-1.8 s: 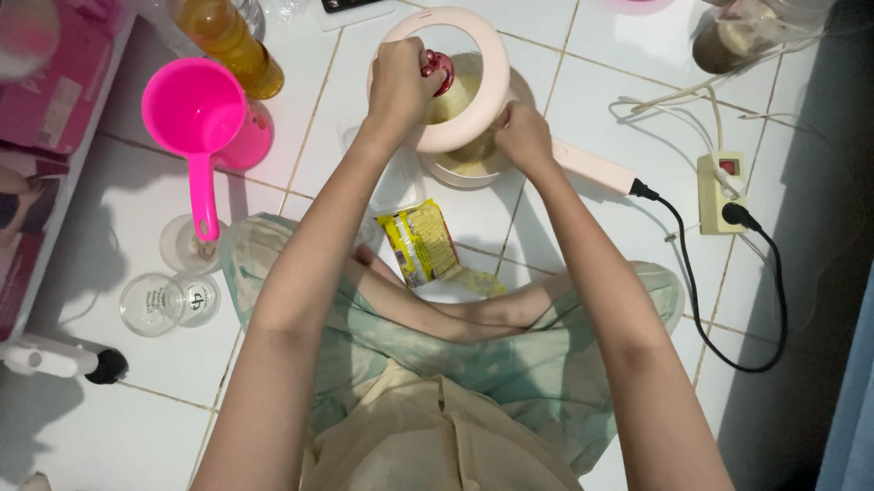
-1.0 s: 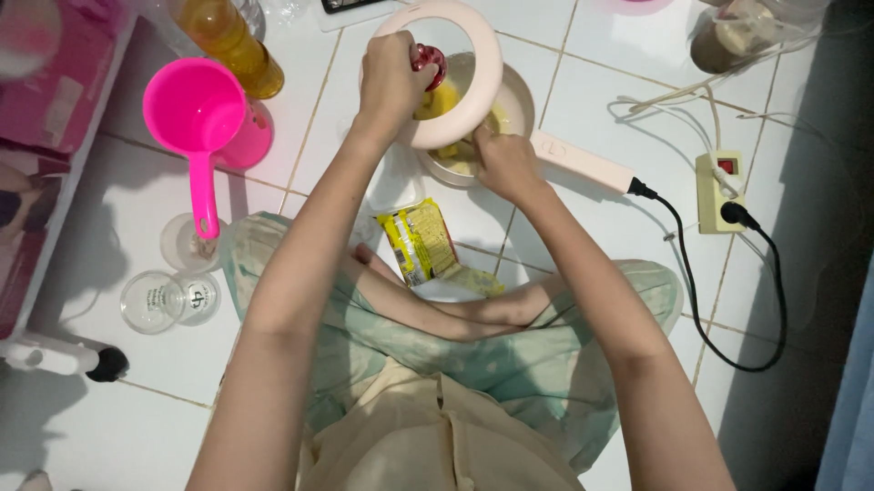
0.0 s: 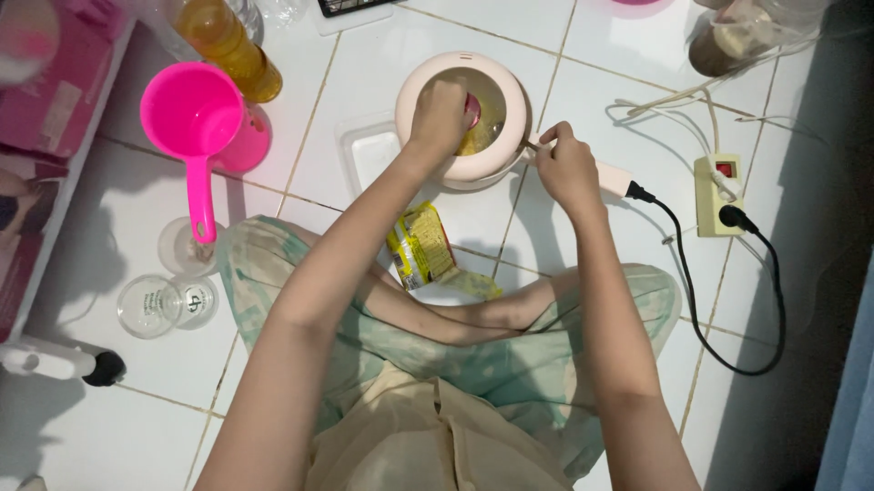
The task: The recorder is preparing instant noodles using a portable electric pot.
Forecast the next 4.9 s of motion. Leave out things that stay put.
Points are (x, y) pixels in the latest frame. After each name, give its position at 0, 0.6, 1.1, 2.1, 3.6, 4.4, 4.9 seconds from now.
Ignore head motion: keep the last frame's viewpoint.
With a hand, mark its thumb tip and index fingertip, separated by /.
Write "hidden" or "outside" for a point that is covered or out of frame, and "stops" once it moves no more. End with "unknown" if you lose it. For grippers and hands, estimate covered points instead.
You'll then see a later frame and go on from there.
metal spoon: (530, 145) (534, 144) (535, 144) (565, 147) (545, 172) (419, 191) (467, 206)
left hand: (469, 107)/(462, 100) (468, 109)/(465, 100) (470, 111)/(465, 101) (477, 113)/(465, 99) (542, 318)/(547, 293) (353, 204)/(343, 206) (370, 196)/(359, 184)
right hand: (545, 153)/(545, 146) (546, 155)/(550, 145) (549, 155)/(552, 147) (594, 186)/(599, 180) (568, 211)/(574, 208) (451, 214)/(449, 209) (493, 236)/(492, 235)

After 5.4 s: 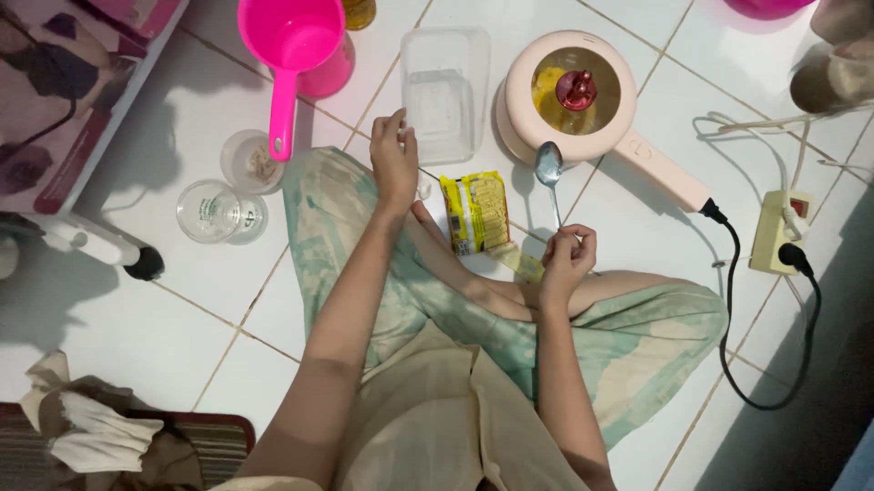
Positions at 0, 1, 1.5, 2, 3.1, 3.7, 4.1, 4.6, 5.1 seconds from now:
metal spoon: (553, 190) (554, 187) (557, 186) (558, 189) (557, 188) (556, 189) (552, 187) (521, 154) (545, 157)
clear rectangular plastic container: (444, 98) (441, 126) (457, 159) (461, 174) (465, 176) (413, 95) (433, 106) (447, 113) (450, 115)
left hand: (408, 131)/(404, 110) (395, 147)/(396, 114) (406, 170)/(412, 149) (411, 180)/(419, 162) (414, 178)/(419, 162) (385, 131)/(382, 111) (422, 126)/(414, 126) (428, 131)/(422, 137) (433, 138)/(420, 141)
right hand: (564, 233)/(566, 232) (565, 230)/(568, 231) (565, 231)/(569, 231) (566, 232)/(570, 232) (566, 233)/(568, 232) (565, 234)/(567, 234) (562, 229)/(563, 229) (536, 198)/(538, 198) (554, 200)/(556, 199)

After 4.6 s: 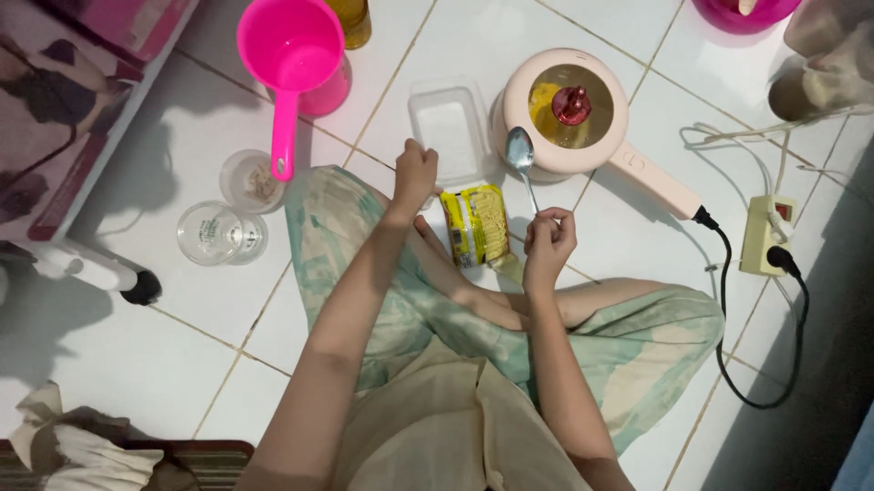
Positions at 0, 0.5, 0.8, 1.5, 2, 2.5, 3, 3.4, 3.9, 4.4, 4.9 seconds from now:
metal spoon: (526, 173) (550, 177) (584, 198) (598, 203) (591, 183) (613, 177) (690, 216) (599, 199) (631, 177) (616, 175) (570, 194)
left hand: (432, 150)/(426, 155) (438, 157)/(425, 159) (470, 163)/(452, 122) (494, 190)/(509, 160) (516, 242)/(511, 195) (514, 185)/(512, 127) (516, 200)/(459, 124) (572, 258)/(561, 167) (451, 207)/(384, 136) (445, 198)/(389, 121) (486, 219)/(499, 155)
right hand: (541, 216)/(543, 216) (559, 219)/(561, 218) (591, 240)/(592, 240) (597, 246)/(599, 246) (595, 228)/(596, 229) (616, 224)/(618, 223) (673, 266)/(677, 264) (605, 252)/(612, 246) (631, 232)/(635, 228) (620, 225)/(625, 219) (588, 238)/(590, 235)

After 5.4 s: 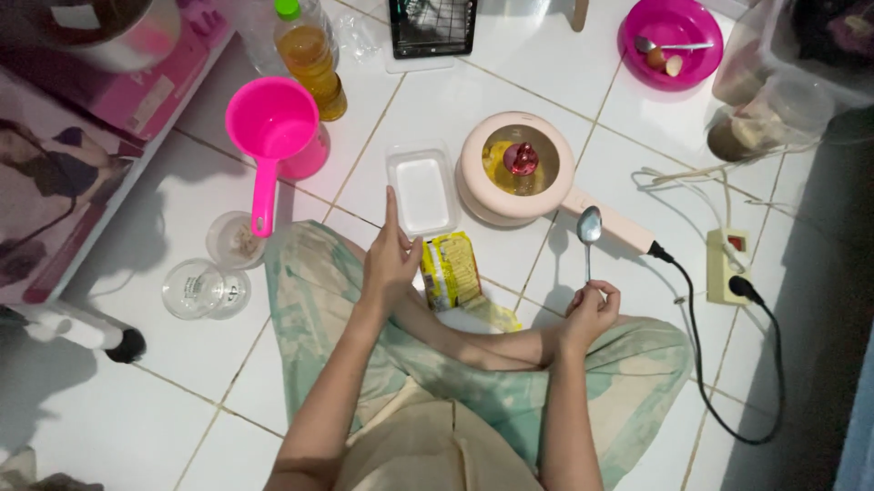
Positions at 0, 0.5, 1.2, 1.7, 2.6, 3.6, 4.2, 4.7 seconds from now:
pink-rimmed glass pot lid with red knob: (519, 162) (519, 162) (519, 162) (519, 162) (519, 162) (519, 142) (512, 132) (521, 145)
metal spoon: (589, 247) (586, 256) (528, 248) (590, 256) (582, 252) (589, 253) (593, 254) (597, 253)
left hand: (420, 243)/(383, 188) (418, 243)/(395, 197) (441, 266)/(434, 245) (416, 248)/(369, 210) (421, 251)/(397, 208) (520, 136)/(507, 127) (510, 125)/(491, 117) (525, 139)/(507, 131)
right hand: (592, 286)/(592, 285) (586, 292)/(588, 291) (541, 287)/(538, 287) (588, 294)/(590, 293) (580, 290)/(583, 289) (585, 294)/(586, 293) stops

